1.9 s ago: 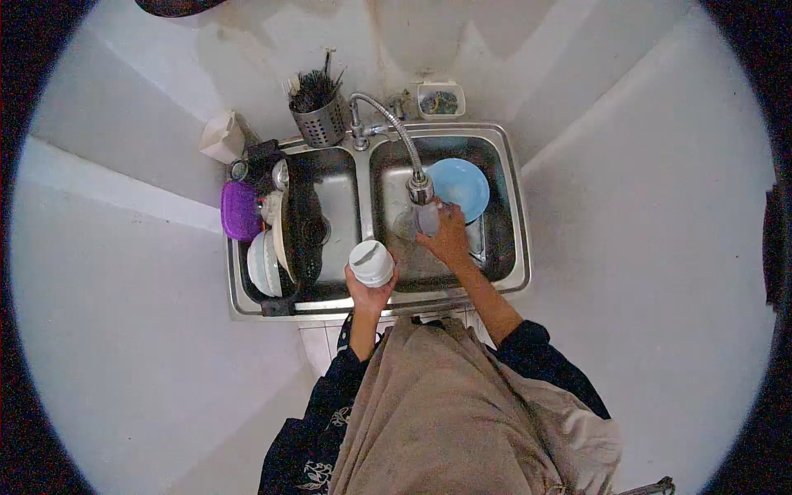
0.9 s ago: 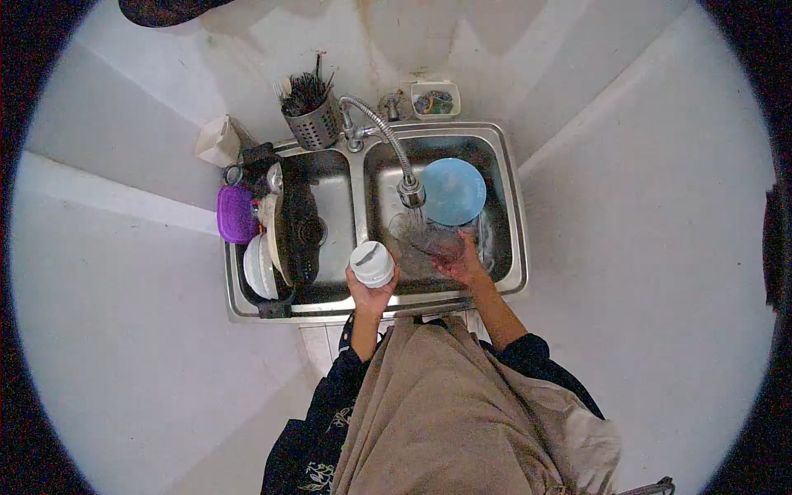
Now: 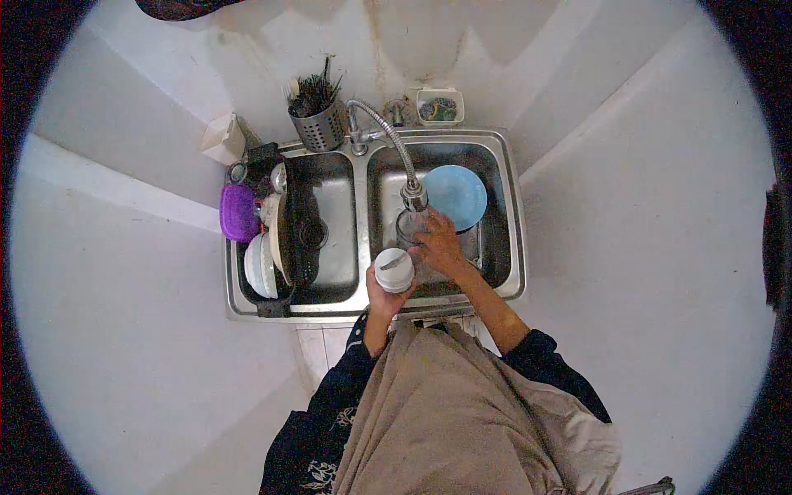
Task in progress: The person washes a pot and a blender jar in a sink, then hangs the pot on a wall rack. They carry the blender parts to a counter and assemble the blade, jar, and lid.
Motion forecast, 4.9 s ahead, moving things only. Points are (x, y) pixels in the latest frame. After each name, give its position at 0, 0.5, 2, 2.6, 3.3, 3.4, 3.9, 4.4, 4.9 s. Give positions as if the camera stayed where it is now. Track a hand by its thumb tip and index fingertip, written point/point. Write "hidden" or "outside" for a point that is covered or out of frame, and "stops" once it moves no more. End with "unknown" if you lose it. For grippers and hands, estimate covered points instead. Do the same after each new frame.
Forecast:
white blender blade base: (394, 270) (368, 274) (373, 279) (372, 279) (368, 279) (369, 278) (372, 278) stops
small clear blender cup: (415, 228) (415, 231) (432, 248) (426, 245) (427, 223) (427, 223) (426, 224) (426, 225) (438, 248)
left hand: (374, 262)/(395, 255) (349, 270)/(370, 257) (355, 275)/(379, 262) (353, 274)/(377, 262) (349, 275)/(370, 262) (350, 274)/(372, 261) (353, 274)/(374, 261) (356, 276)/(377, 263) (360, 275)/(383, 262)
right hand: (412, 249)/(420, 237) (415, 247)/(419, 240) (449, 239)/(449, 241) (442, 239)/(443, 241) (422, 242)/(424, 235) (423, 244)/(424, 238) (422, 247)/(425, 240) (420, 247)/(424, 241) (458, 236)/(458, 244)

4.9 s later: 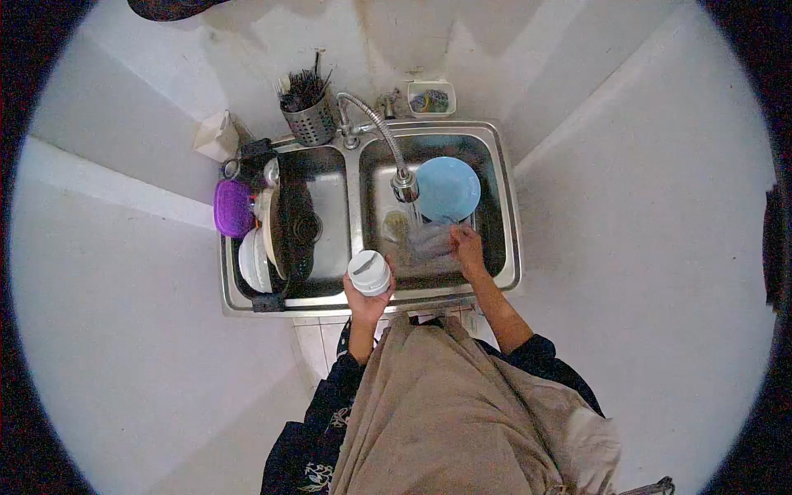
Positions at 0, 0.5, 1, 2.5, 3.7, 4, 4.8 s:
white blender blade base: (369, 272) (388, 273) (370, 280) (387, 262) (393, 264) (385, 259) (480, 446)
small clear blender cup: (431, 240) (437, 245) (415, 242) (500, 190) (509, 214) (507, 247) outside
left hand: (351, 268)/(374, 255) (365, 267)/(394, 258) (346, 266)/(379, 255) (360, 246)/(388, 237) (386, 245)/(405, 239) (385, 242)/(396, 236) (493, 438)/(494, 442)
right hand: (451, 228)/(451, 236) (462, 241)/(450, 243) (442, 207)/(439, 212) (508, 208)/(517, 165) (539, 231)/(533, 199) (518, 265)/(540, 241) outside

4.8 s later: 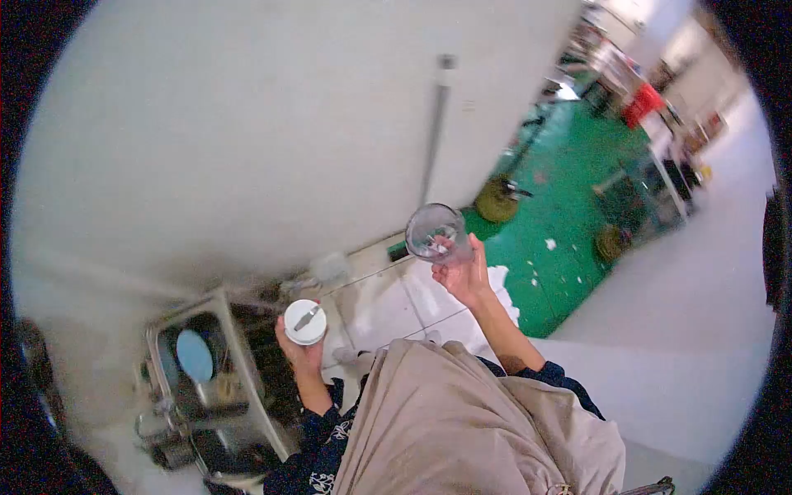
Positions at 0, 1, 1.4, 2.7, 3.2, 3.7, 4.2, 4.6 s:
white blender blade base: (304, 322) (625, 177) (643, 147) (608, 44) (590, 20) (591, 15) (598, 12) (606, 15)
small clear blender cup: (438, 235) (627, 204) (643, 164) (609, 50) (598, 30) (602, 26) (605, 22) (610, 22)
left hand: (279, 319)/(302, 303) (624, 159)/(630, 177) (641, 135)/(644, 148) (603, 38)/(606, 43) (587, 15)/(591, 20) (588, 11)/(593, 16) (595, 9)/(600, 13) (604, 12)/(607, 16)
right hand: (472, 236)/(438, 238) (640, 213)/(630, 214) (650, 164)/(649, 170) (612, 48)/(612, 53) (601, 30)/(602, 34) (606, 26)/(606, 29) (609, 23)/(608, 25) (613, 21)/(613, 24)

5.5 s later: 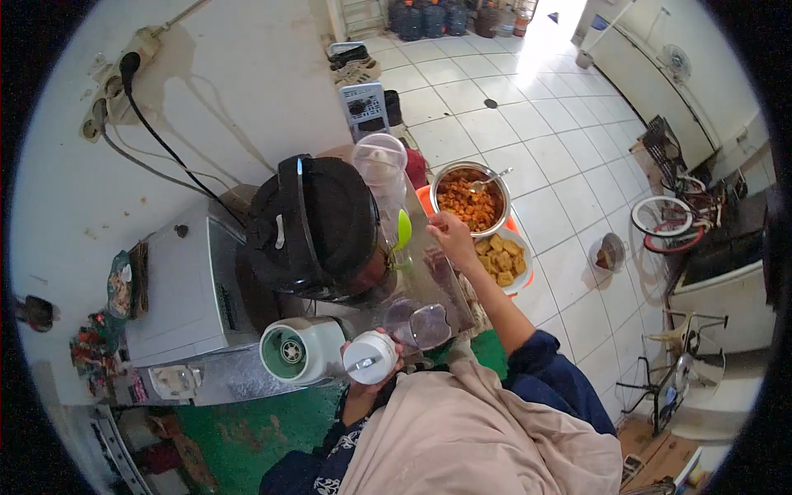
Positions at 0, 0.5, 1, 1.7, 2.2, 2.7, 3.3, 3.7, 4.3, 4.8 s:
white blender blade base: (370, 358) (380, 367) (383, 375) (370, 393) (368, 392) (364, 395) (362, 396) (364, 381) (365, 384) (361, 396)
small clear blender cup: (417, 324) (404, 318) (399, 321) (382, 338) (387, 339) (383, 343) (379, 346) (385, 333) (384, 335) (377, 346)
round translucent lid: (379, 157) (378, 156) (376, 157) (378, 157) (378, 157) (371, 158) (405, 160) (433, 282) (418, 285) (418, 285)
cream chopper blade shaft: (377, 157) (377, 157) (377, 157) (377, 157) (377, 157) (377, 157) (377, 157) (377, 157) (378, 165) (433, 184)
left hand: (343, 341)/(380, 332) (354, 361)/(376, 339) (351, 377)/(371, 350) (340, 392)/(358, 369) (338, 390)/(359, 366) (334, 395)/(354, 368) (337, 395)/(355, 371) (335, 381)/(355, 356) (337, 383)/(354, 357) (332, 398)/(349, 370)
right hand: (429, 230)/(434, 216) (397, 165)/(402, 150) (407, 181)/(409, 170) (509, 342)/(505, 340) (514, 297)/(514, 292) (379, 162)/(377, 144) (416, 163)/(422, 146) (452, 295)/(444, 280) (391, 169)/(385, 154) (433, 194)/(428, 175)

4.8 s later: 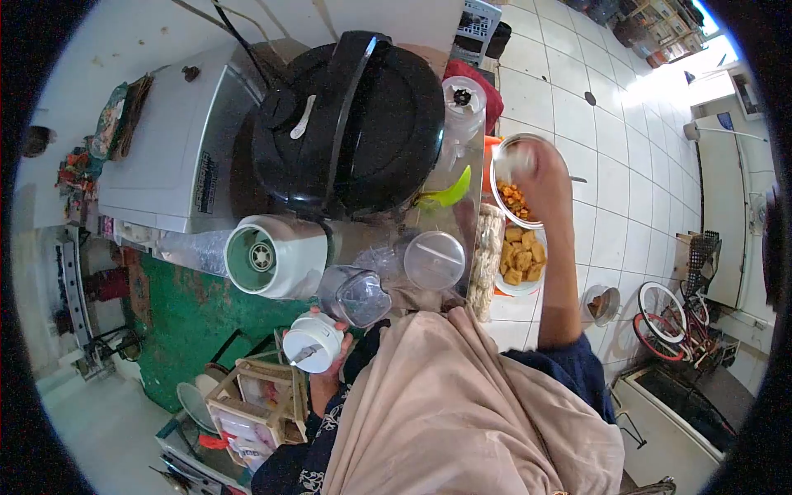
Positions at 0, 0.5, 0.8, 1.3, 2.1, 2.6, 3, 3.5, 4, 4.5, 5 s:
white blender blade base: (313, 343) (309, 343) (305, 347) (306, 346) (294, 348) (298, 345) (314, 346) (325, 335) (345, 334) (358, 317) (486, 246)
small clear blender cup: (355, 296) (355, 294) (346, 299) (350, 298) (333, 297) (340, 297) (362, 299) (376, 287) (433, 302) (500, 120) (596, 267)
cream chopper blade shaft: (521, 161) (375, 256) (336, 261) stops
large clear chopper jug: (459, 113) (459, 113) (459, 113) (463, 110) (496, 156) (446, 268) (413, 253) (388, 249) stops
left hand: (283, 331)/(314, 310) (280, 331)/(309, 309) (273, 337)/(302, 314) (273, 335)/(304, 310) (262, 340)/(290, 313) (267, 338)/(294, 315) (282, 338)/(314, 316) (292, 327)/(324, 307) (306, 321)/(358, 306) (316, 299)/(375, 284) (450, 216)/(507, 218)
right hand: (515, 172)/(522, 148) (380, 283)/(366, 260) (452, 244)/(453, 238) (445, 145)/(454, 143) (519, 191)/(524, 185) (488, 308)/(493, 306) (447, 292)/(449, 286) (427, 288)/(430, 268) (452, 343)/(459, 273) (499, 133)/(524, 87) (605, 323)/(658, 215)

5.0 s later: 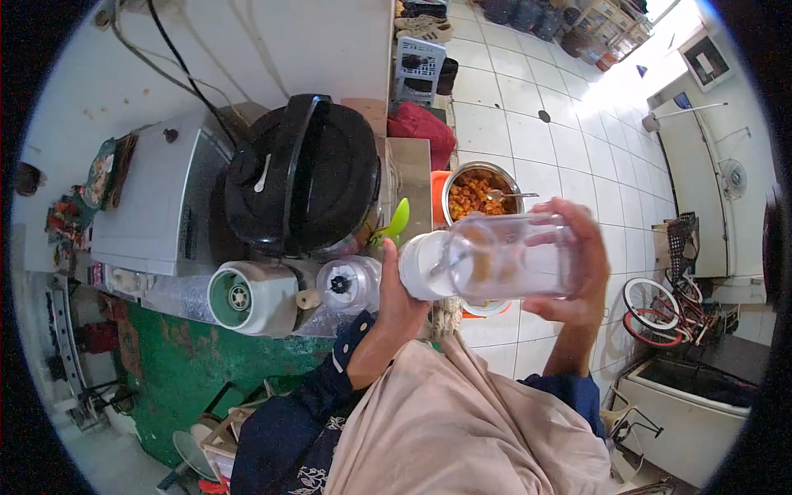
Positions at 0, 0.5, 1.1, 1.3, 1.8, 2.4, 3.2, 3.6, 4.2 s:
white blender blade base: (427, 265) (451, 245) (423, 172) (413, 160) (408, 159) (401, 161) (401, 161) hidden hidden
small clear blender cup: (510, 257) (495, 243) (437, 150) (423, 141) (408, 137) (403, 144) stops
large clear chopper jug: (349, 285) (349, 285) (349, 285) (349, 285) (349, 285) (349, 285) (352, 280) (343, 305) (342, 337)
left hand: (384, 241)/(438, 236) (421, 230)/(461, 221) (408, 175)/(415, 166) (401, 165)/(405, 158) (417, 171)/(416, 177) (491, 208)/(493, 197) (342, 351)/(331, 345) (320, 351)/(314, 343) (294, 386)/(283, 361)
right hand: (523, 303)/(557, 196) (493, 271)/(517, 200) (441, 162)/(451, 120) (423, 151)/(431, 113) (406, 143)/(415, 102) (479, 251)/(480, 243) (341, 312)/(329, 271) (336, 337)/(331, 295) (340, 337)/(318, 330)

